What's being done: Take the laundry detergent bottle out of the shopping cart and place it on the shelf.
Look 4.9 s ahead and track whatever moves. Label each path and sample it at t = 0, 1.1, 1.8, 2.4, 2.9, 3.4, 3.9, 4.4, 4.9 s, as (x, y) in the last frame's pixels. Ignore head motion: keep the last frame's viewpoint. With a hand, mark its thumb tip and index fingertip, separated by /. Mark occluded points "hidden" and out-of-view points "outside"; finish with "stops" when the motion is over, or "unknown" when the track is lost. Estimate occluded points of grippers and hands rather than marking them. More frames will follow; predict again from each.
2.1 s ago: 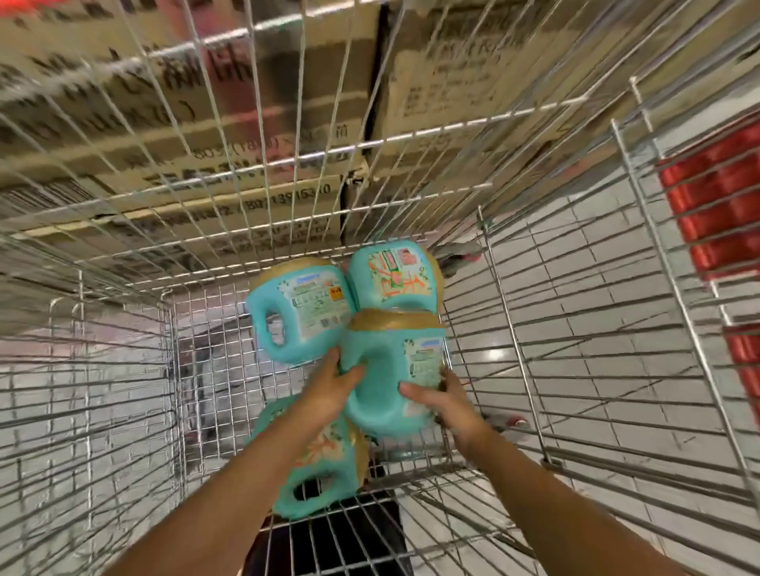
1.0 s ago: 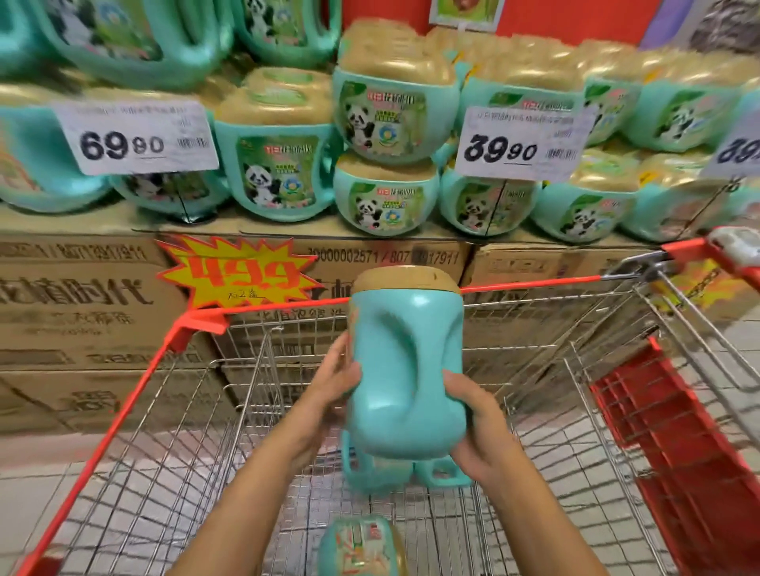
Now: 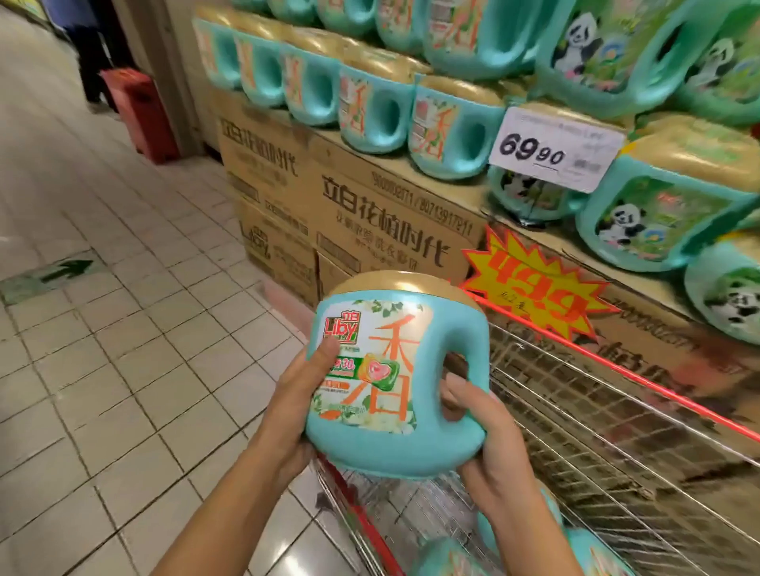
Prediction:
teal detergent bottle with gold lid: (399, 373) (215, 100) outside outside outside outside outside outside outside
left hand: (344, 341)/(361, 345) (206, 100)/(226, 101) outside outside outside (355, 2)/outside (352, 3)/outside (355, 8)/outside (342, 90)/(338, 68)
right hand: (436, 390)/(422, 369) (265, 114)/(277, 99) outside (368, 18)/(419, 4) (371, 25)/(430, 5) (345, 81)/(407, 83) (347, 88)/(407, 80) (348, 90)/(410, 78) (375, 165)/(375, 151)

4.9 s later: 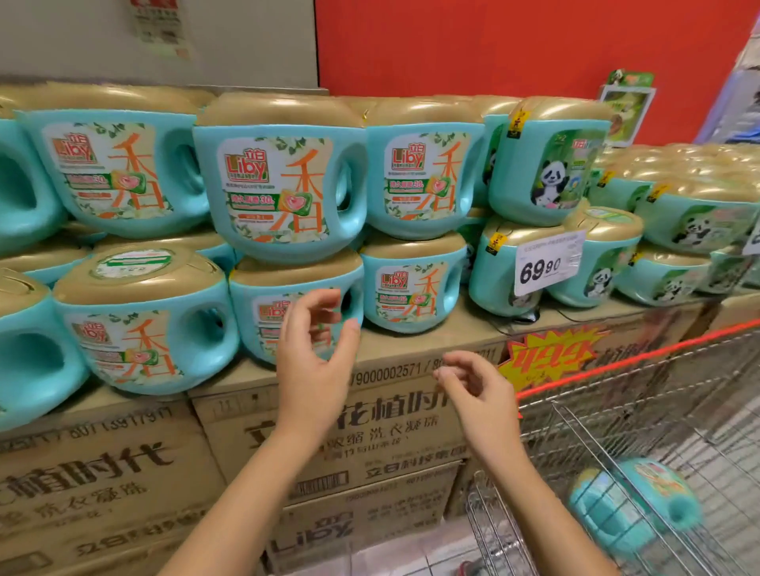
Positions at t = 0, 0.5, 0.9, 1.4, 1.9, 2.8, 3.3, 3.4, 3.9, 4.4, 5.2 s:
teal detergent bottle with gold lid: (609, 511) (609, 511) (609, 511) (609, 511) (605, 508) (653, 476) (724, 402) (752, 403) (739, 422) (757, 555) outside
left hand: (361, 328)/(350, 306) (706, 558)/(725, 543) outside (645, 508)/(651, 515) (599, 528)/(584, 521) (674, 482)/(662, 476) (702, 394)/(661, 392) (702, 391)/(701, 399) (745, 407)/(681, 412) outside outside
right hand: (449, 379)/(449, 367) outside outside (711, 498)/(704, 493) (637, 514)/(639, 506) (662, 487)/(656, 482) outside/(745, 415) outside outside outside/(726, 472) outside

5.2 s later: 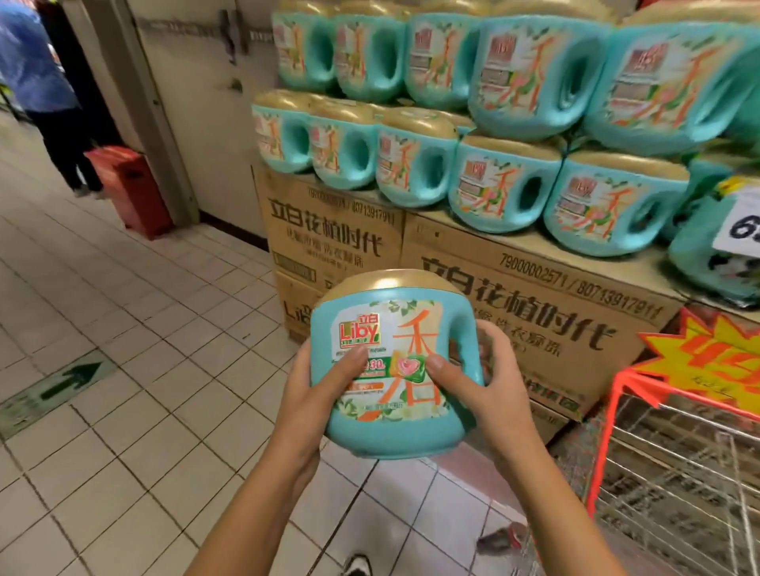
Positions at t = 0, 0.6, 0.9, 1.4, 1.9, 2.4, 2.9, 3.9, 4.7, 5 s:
teal detergent bottle with gold lid: (395, 363) (378, 139) (381, 72) (403, 56) (416, 56) (419, 55) (419, 54) (416, 52) (413, 51) (408, 53)
left hand: (364, 352)/(353, 328) (347, 128)/(354, 125) (364, 74)/(367, 61) (385, 61)/(390, 41) (401, 68)/(393, 35) (401, 64)/(394, 34) (399, 62)/(395, 35) (403, 67)/(390, 34) (400, 65)/(385, 38) (382, 73)/(372, 60)
right hand: (424, 364)/(454, 317) (390, 132)/(440, 112) (387, 70)/(444, 46) (406, 65)/(464, 39) (417, 74)/(464, 55) (390, 157)/(425, 163) (394, 168)/(423, 171) (400, 170)/(423, 170) (402, 172)/(422, 169) (407, 174)/(434, 169)

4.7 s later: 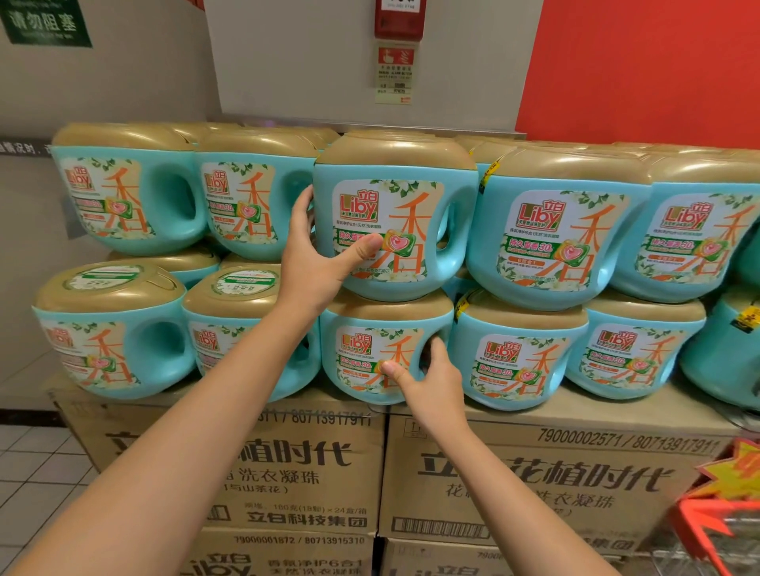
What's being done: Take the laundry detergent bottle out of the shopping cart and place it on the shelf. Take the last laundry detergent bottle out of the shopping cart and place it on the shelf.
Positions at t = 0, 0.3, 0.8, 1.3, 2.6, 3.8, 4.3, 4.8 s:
teal detergent bottle with gold lid: (394, 215) (462, 220) stops
left hand: (380, 238)/(316, 186) (348, 250)/(312, 225) outside outside outside outside outside outside
right hand: (384, 362)/(408, 348) (402, 371)/(429, 348) outside unknown

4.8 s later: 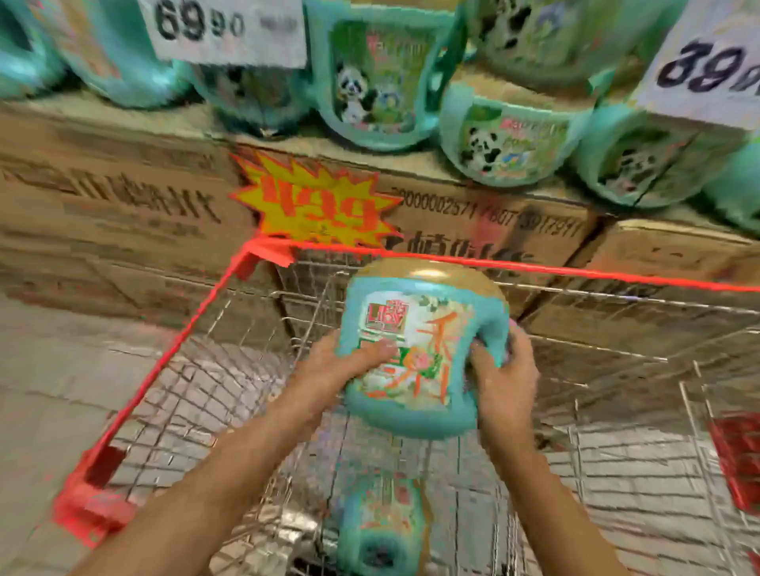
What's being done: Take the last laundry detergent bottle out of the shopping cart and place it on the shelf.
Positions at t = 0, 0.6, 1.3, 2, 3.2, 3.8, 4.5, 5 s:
teal detergent bottle with gold lid: (423, 348) outside outside outside outside outside outside hidden
left hand: (388, 357)/(394, 346) outside outside outside outside outside outside outside
right hand: (472, 346)/(487, 320) outside outside outside outside outside outside outside

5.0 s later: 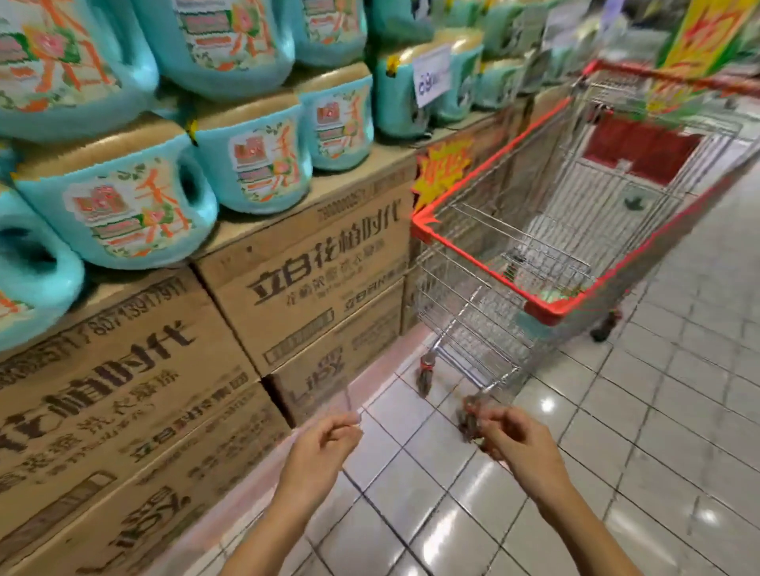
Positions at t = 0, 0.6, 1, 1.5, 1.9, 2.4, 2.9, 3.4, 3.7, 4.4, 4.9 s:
teal detergent bottle with gold lid: (546, 314) (546, 314) (546, 314) (546, 314) (546, 314) (544, 313) (536, 309) (529, 296) (535, 267) (585, 146) (641, 185)
left hand: (357, 430)/(365, 423) (588, 353)/(595, 346) (597, 226)/(601, 218) (576, 184)/(575, 180) (523, 247)/(523, 247) (518, 301)/(513, 304) (521, 302)/(512, 312) (518, 289)/(518, 301) (521, 259)/(516, 274) (574, 138)/(551, 157) (666, 183)/(616, 213)
right hand: (481, 428)/(476, 425) (735, 383)/(726, 376) (709, 238)/(708, 231) (621, 182)/(620, 182) (574, 240)/(574, 242) (569, 313)/(573, 317) (554, 305)/(551, 302) (535, 291)/(538, 290) (539, 258)/(540, 263) (579, 127)/(585, 142) (606, 157)/(623, 169)

